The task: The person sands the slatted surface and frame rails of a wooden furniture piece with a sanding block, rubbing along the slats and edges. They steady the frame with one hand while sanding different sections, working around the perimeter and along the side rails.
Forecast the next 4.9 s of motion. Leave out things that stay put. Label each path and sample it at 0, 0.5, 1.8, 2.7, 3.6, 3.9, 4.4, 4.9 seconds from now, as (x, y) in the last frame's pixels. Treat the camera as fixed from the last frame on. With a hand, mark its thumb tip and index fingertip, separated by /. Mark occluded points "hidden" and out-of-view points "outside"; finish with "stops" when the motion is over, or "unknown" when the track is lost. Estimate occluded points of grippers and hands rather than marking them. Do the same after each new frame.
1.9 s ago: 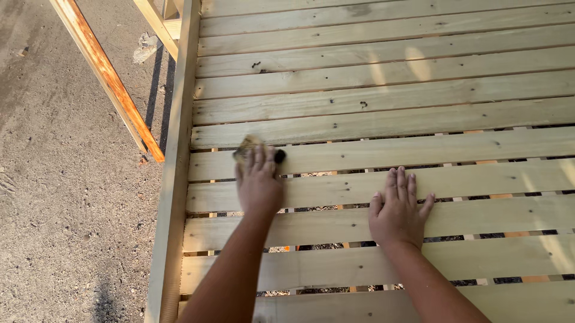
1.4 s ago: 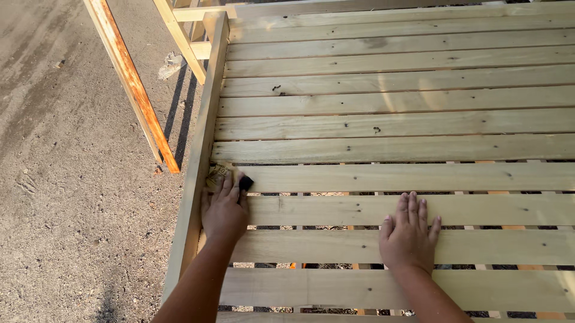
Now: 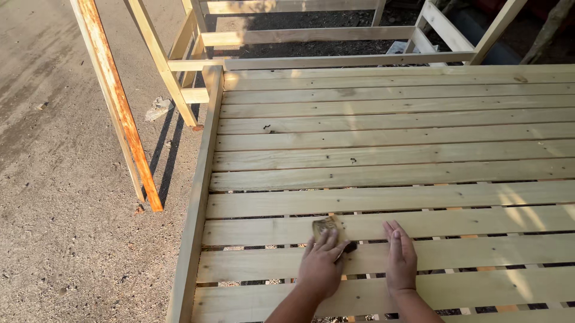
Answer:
folded sandpaper sheet, tan and black: (331, 234) (348, 229) (302, 288) (337, 232) (284, 233) (348, 231) (370, 229) (342, 243)
left hand: (336, 254)/(335, 241) (267, 213)/(273, 213) (211, 223)/(193, 195) (209, 225)/(192, 196) (210, 214)/(195, 195) stops
right hand: (401, 228)/(393, 217) (363, 237)/(364, 231) (275, 302)/(294, 274) (307, 233)/(330, 216) (266, 249)/(278, 224) (321, 229)/(341, 213) (339, 224)/(355, 204) (314, 256)/(327, 232)

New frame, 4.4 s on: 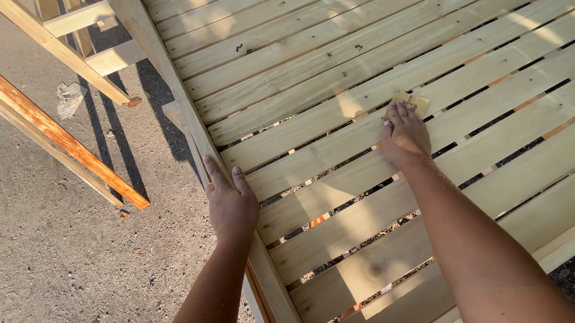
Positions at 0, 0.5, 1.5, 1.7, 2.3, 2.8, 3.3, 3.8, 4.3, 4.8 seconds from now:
folded sandpaper sheet, tan and black: (407, 110) (385, 136) (303, 237) (390, 194) (420, 194) (345, 228) (330, 241) (402, 222) (391, 214) (293, 243)
left hand: (236, 170)/(202, 158) (234, 171)/(200, 156) (232, 170)/(197, 155) (232, 171)/(198, 155) (233, 169)/(198, 152) (234, 167)/(200, 151) (235, 167)/(200, 151) (262, 172)/(238, 148) (406, 226)/(384, 198) (326, 241)/(296, 220)
right hand: (371, 120)/(379, 93) (361, 161)/(363, 134) (306, 270)/(297, 236) (376, 229)/(372, 199) (399, 227)/(397, 196) (346, 269)/(338, 238) (335, 278)/(325, 244) (382, 262)/(394, 241) (424, 270)/(410, 255) (429, 132)/(418, 109)

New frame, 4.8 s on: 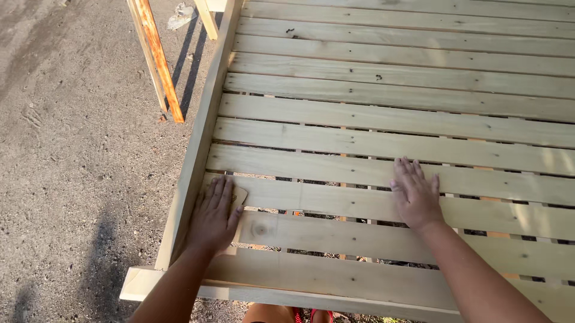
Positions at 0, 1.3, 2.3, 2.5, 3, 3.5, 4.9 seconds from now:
folded sandpaper sheet, tan and black: (226, 193) (221, 206) (221, 201) (336, 219) (322, 245) (229, 232) (212, 222)
left hand: (250, 208)/(240, 179) (267, 196)/(243, 174) (242, 195)/(240, 205) (346, 236)/(340, 235) (334, 253)/(332, 257) (252, 231)/(254, 240) (236, 206)/(238, 219)
right hand: (390, 183)/(395, 160) (357, 157)/(358, 133) (352, 155)/(352, 131) (350, 154)/(351, 129) (352, 156)/(353, 130) stops

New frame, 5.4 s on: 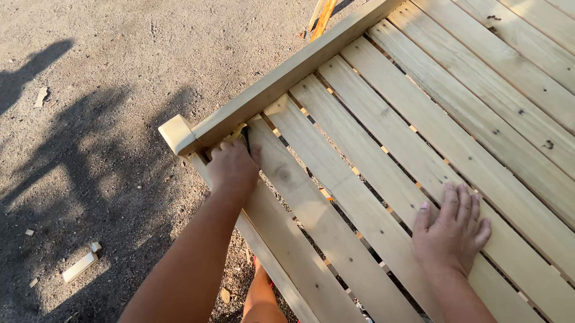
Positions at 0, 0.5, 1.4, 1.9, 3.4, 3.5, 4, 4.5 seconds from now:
folded sandpaper sheet, tan and black: (231, 142) (272, 116) (242, 137) (275, 120) (301, 96) (296, 103) (256, 141) (378, 249)
left hand: (252, 146)/(237, 150) (282, 128)/(278, 122) (259, 147)/(256, 127) (280, 133)/(278, 113) (310, 110)/(312, 93) (308, 110)/(310, 92) (272, 151)/(277, 133) (358, 252)/(379, 238)

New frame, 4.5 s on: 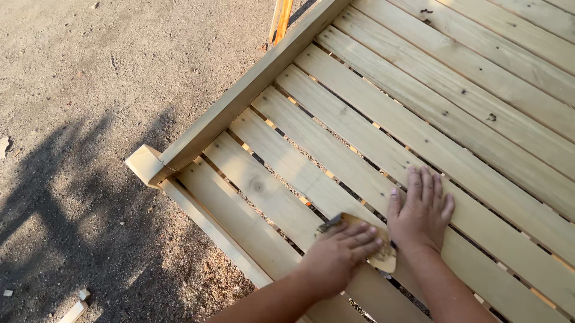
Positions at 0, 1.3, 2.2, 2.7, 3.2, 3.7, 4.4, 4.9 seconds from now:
folded sandpaper sheet, tan and black: (361, 240) (334, 193) (344, 208) (274, 173) (331, 239) (347, 246) (332, 250) (307, 255)
left hand: (344, 246)/(361, 229) (342, 214)/(361, 200) (348, 224)/(364, 205) (299, 196)/(306, 178) (327, 265)/(349, 241) (344, 278)/(375, 262) (319, 282)/(335, 272) (302, 284)/(314, 266)
right hand: (395, 191)/(414, 165) (418, 217)/(427, 195) (417, 218)/(425, 196) (425, 218)/(428, 197) stops

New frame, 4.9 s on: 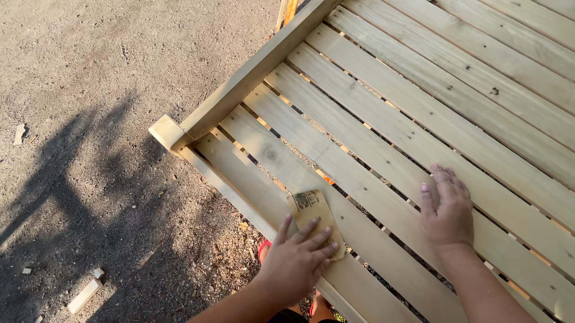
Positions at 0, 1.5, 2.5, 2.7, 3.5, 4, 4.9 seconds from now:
folded sandpaper sheet, tan and black: (316, 223) (369, 257) (230, 159) (262, 185) (286, 208) (238, 160) (228, 159)
left hand: (311, 248)/(322, 234) (355, 294)/(362, 284) (181, 104)/(185, 118) (182, 102)/(185, 116) (184, 101)/(188, 114) (189, 104)/(193, 117) (189, 101)/(194, 114)
right hand: (425, 185)/(433, 166) (390, 215)/(389, 190) (241, 179)/(220, 162) (266, 202)/(246, 182) (292, 227)/(261, 200) (248, 182)/(228, 160) (220, 183)/(229, 162)

